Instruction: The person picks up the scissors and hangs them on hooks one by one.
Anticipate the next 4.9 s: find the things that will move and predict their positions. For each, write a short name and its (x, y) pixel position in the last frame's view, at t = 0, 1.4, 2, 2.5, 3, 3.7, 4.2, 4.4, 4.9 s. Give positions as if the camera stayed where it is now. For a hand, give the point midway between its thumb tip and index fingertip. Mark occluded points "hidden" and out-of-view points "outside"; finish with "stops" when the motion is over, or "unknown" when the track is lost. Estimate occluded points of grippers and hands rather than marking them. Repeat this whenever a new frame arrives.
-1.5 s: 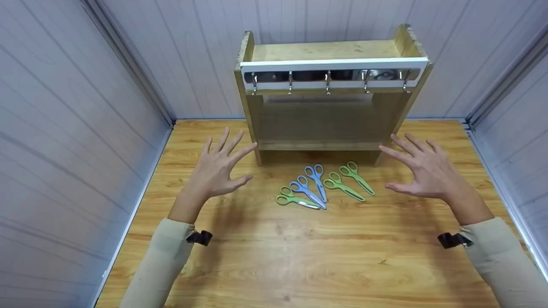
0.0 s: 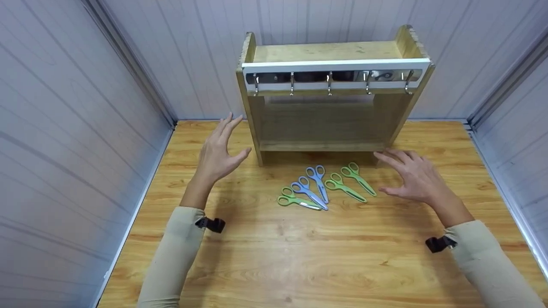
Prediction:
left hand: (243, 131) (244, 115) (246, 113) stops
right hand: (374, 171) (367, 175) (365, 175) (363, 177) (361, 179) stops

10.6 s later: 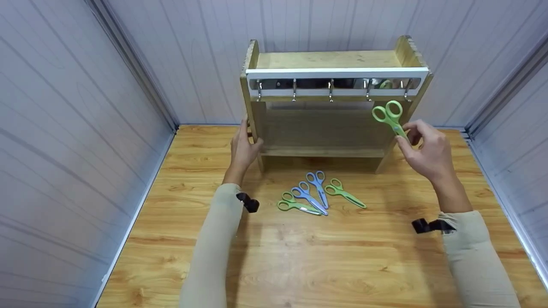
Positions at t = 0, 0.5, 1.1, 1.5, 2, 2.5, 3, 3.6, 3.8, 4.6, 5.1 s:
green scissors: (394, 122) (400, 118) (404, 116) (403, 116) (399, 118) stops

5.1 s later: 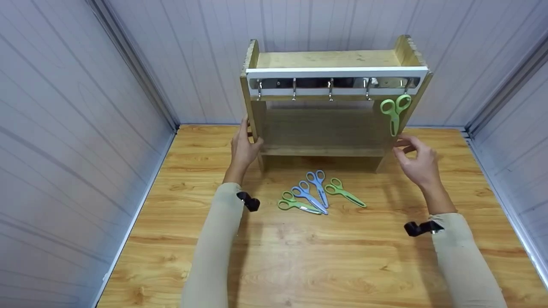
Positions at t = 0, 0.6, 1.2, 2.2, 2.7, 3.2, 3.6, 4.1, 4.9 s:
right hand: (393, 141) (385, 150) (378, 157) (374, 161) (367, 165) (360, 170) (353, 172) (348, 179) (343, 189)

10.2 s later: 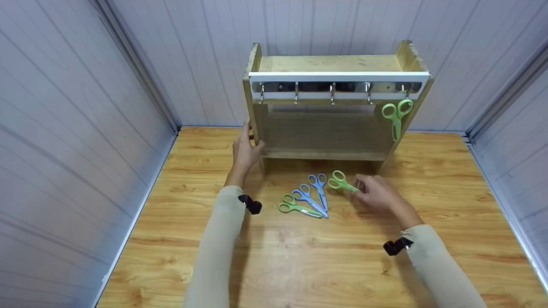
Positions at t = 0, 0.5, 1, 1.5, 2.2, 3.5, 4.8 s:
green scissors: (346, 185) (348, 183) (348, 177) (349, 173) (351, 167) (357, 152) (366, 134)
right hand: (351, 191) (353, 188) (352, 183) (354, 178) (355, 173) (363, 158) (372, 142)

